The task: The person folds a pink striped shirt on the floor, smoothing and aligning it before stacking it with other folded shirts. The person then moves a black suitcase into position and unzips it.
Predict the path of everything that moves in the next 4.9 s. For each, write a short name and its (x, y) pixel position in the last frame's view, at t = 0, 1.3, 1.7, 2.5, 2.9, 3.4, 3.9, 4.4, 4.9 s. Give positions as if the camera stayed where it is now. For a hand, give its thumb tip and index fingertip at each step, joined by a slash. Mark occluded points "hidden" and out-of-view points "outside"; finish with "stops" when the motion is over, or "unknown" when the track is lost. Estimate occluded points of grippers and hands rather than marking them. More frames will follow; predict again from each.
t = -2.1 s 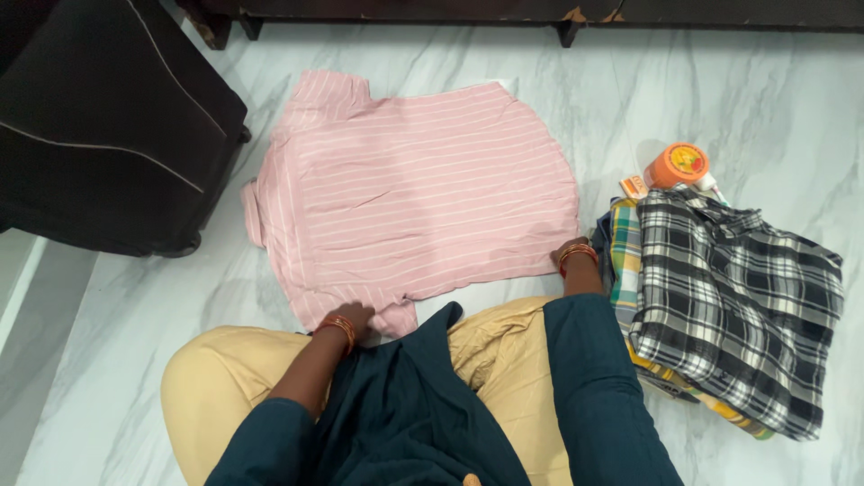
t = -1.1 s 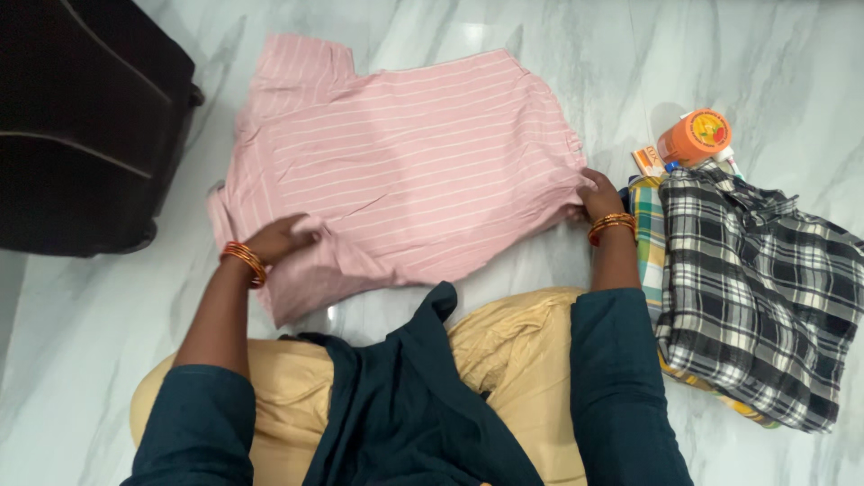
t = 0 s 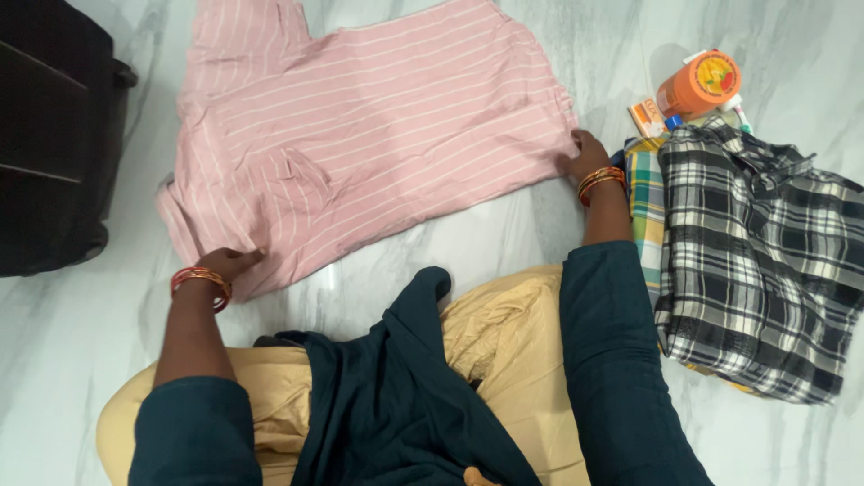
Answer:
pink striped shirt: (371, 138) (373, 167) (370, 190) (355, 185) (350, 170) (358, 156) (348, 159) (352, 148) (357, 138)
left hand: (263, 253)/(240, 265) (243, 287)/(230, 285) (289, 305)/(268, 286) (263, 253)/(239, 249) (266, 235)/(248, 241) (228, 227)/(217, 192) (268, 234)/(262, 233) (280, 260)/(266, 252) (288, 273)/(271, 266)
right hand: (561, 155)/(578, 131) (553, 185)/(566, 150) (476, 274)/(474, 246) (336, 282)/(326, 266) (310, 276)/(305, 242) (315, 271)/(310, 234) (305, 228)/(301, 201) (316, 182)/(303, 173) (309, 260)/(313, 216)

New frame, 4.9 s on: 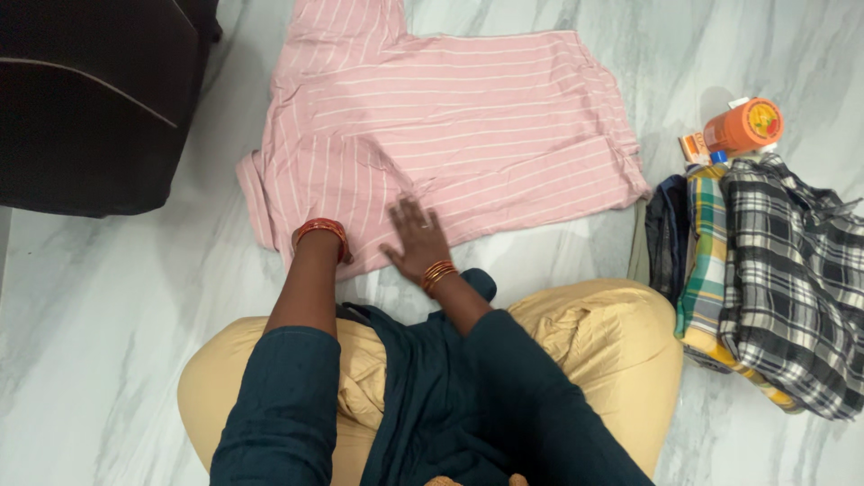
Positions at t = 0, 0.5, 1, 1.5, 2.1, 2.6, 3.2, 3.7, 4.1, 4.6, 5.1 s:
pink striped shirt: (443, 135) (457, 167) (481, 160) (486, 158) (495, 159) (497, 173) (499, 160) stops
left hand: (353, 257)/(332, 248) (326, 254)/(305, 250) (309, 268)/(286, 291) (314, 271)/(281, 258) (299, 281)/(279, 266) (306, 307)/(284, 292) (423, 277)/(411, 217) (433, 260)/(402, 207) (434, 273)/(394, 215) (433, 271)/(391, 218) (487, 285)/(500, 249)
right hand: (381, 246)/(390, 203) (532, 220)/(550, 188) (618, 188)/(633, 170) (607, 195)/(620, 181) (636, 184)/(644, 192) (624, 225)/(632, 214) (476, 241)/(476, 233) (470, 260)/(476, 254) (488, 261)/(482, 223) (590, 212)/(604, 177) (595, 195)/(608, 189)

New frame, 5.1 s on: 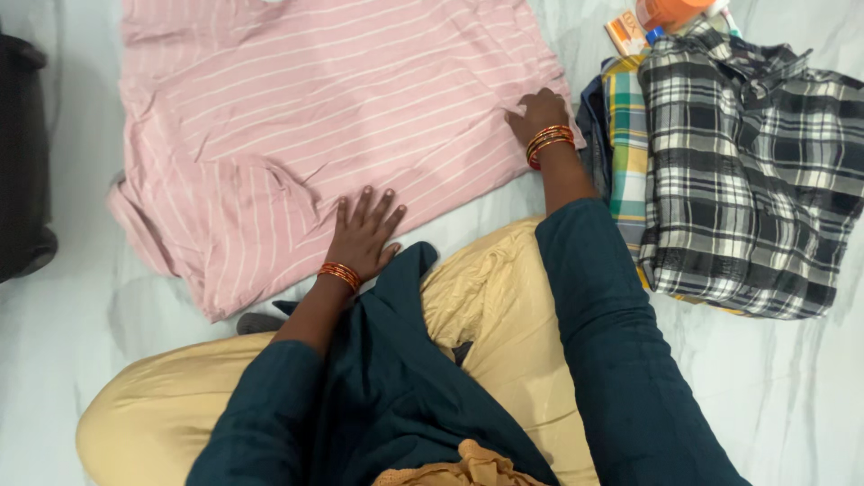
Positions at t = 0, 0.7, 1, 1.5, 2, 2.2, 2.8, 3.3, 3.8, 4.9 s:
right hand: (509, 115)/(525, 103) (434, 187)/(428, 180) (432, 220)/(427, 210) (437, 204)/(439, 202) (431, 220)/(433, 215) (433, 213)/(435, 212) (621, 318)/(629, 311) (661, 367)/(677, 355) (389, 256)/(381, 208) (523, 121)/(525, 118)

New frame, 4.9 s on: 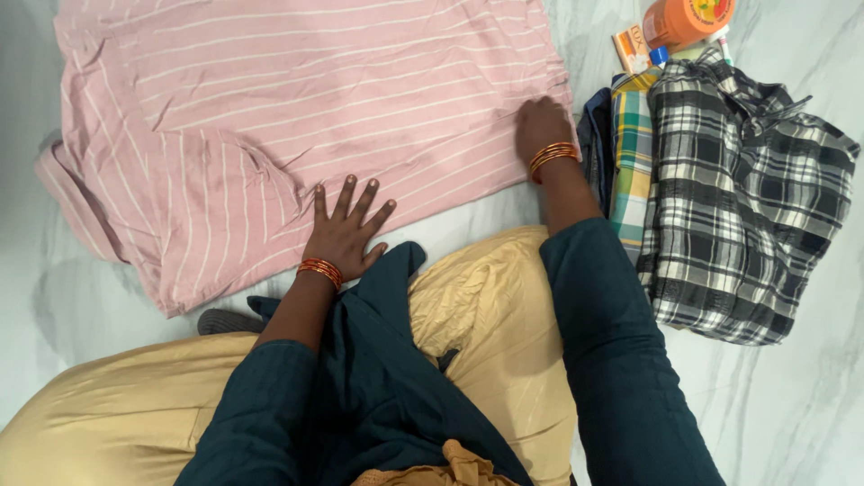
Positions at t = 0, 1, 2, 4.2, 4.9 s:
left hand: (386, 246)/(392, 201) (389, 246)/(395, 202) (390, 240)/(394, 196) (401, 158)/(398, 114) (400, 157)/(397, 111)
right hand: (524, 116)/(526, 113) (550, 85)/(558, 72) (492, 57)/(497, 34) unknown

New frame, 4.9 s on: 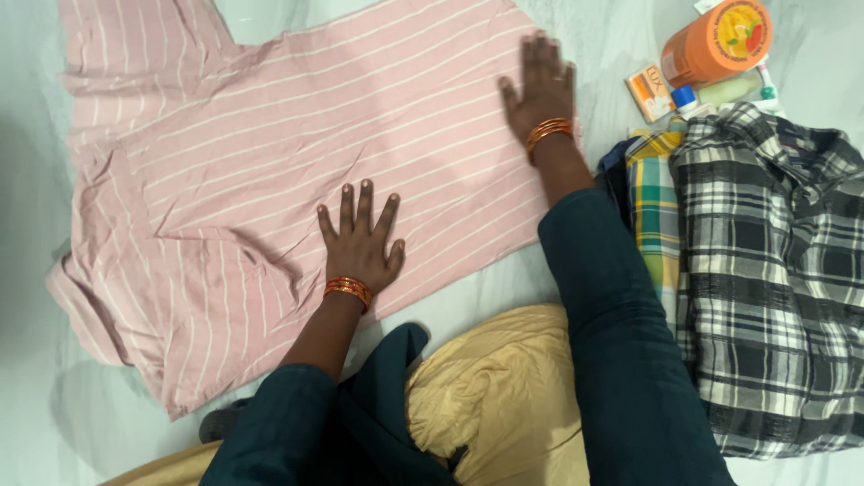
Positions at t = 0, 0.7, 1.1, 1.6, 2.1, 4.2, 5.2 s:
pink striped shirt: (324, 175) (324, 175) (324, 175) (324, 175) (324, 175) (318, 141) (350, 203)
left hand: (400, 241)/(393, 194) (400, 241)/(392, 193) (394, 244)/(377, 200) (244, 350)/(242, 363) (229, 315)/(229, 310) (37, 81)/(19, 62) (194, 288)/(218, 275)
right hand: (497, 78)/(522, 35) (490, 187)/(500, 136) (402, 244)/(405, 190) (342, 336)/(334, 281) (340, 339)/(334, 285) outside (528, 115)/(516, 103)

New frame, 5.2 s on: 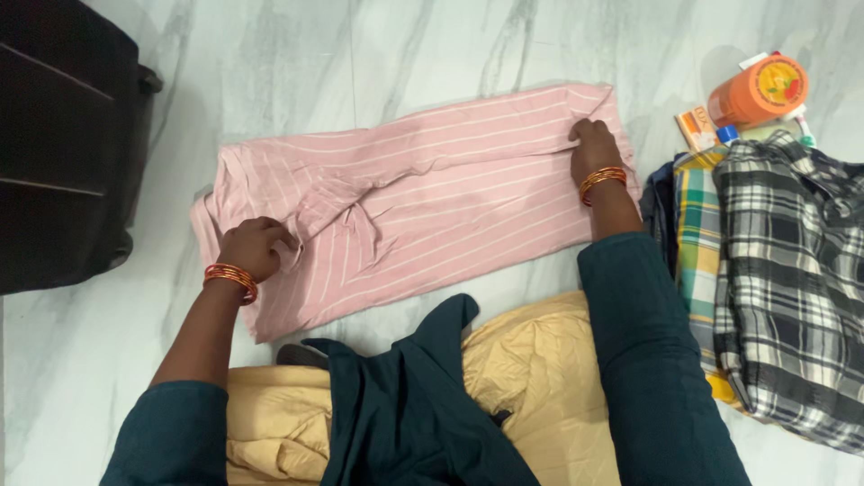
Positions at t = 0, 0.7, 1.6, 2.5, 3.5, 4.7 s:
pink striped shirt: (416, 205) (425, 203) (415, 200) (426, 201) (434, 178) (434, 178)
left hand: (268, 254)/(289, 247) (292, 240)/(299, 226) (345, 245)/(349, 224) (318, 181)/(294, 154) (344, 192)/(333, 156) (313, 189)/(287, 157)
right hand: (584, 150)/(576, 139) (584, 135)/(581, 123) (588, 125)/(590, 88) (582, 126)/(585, 104) (397, 169)/(396, 130) (527, 136)/(539, 102)

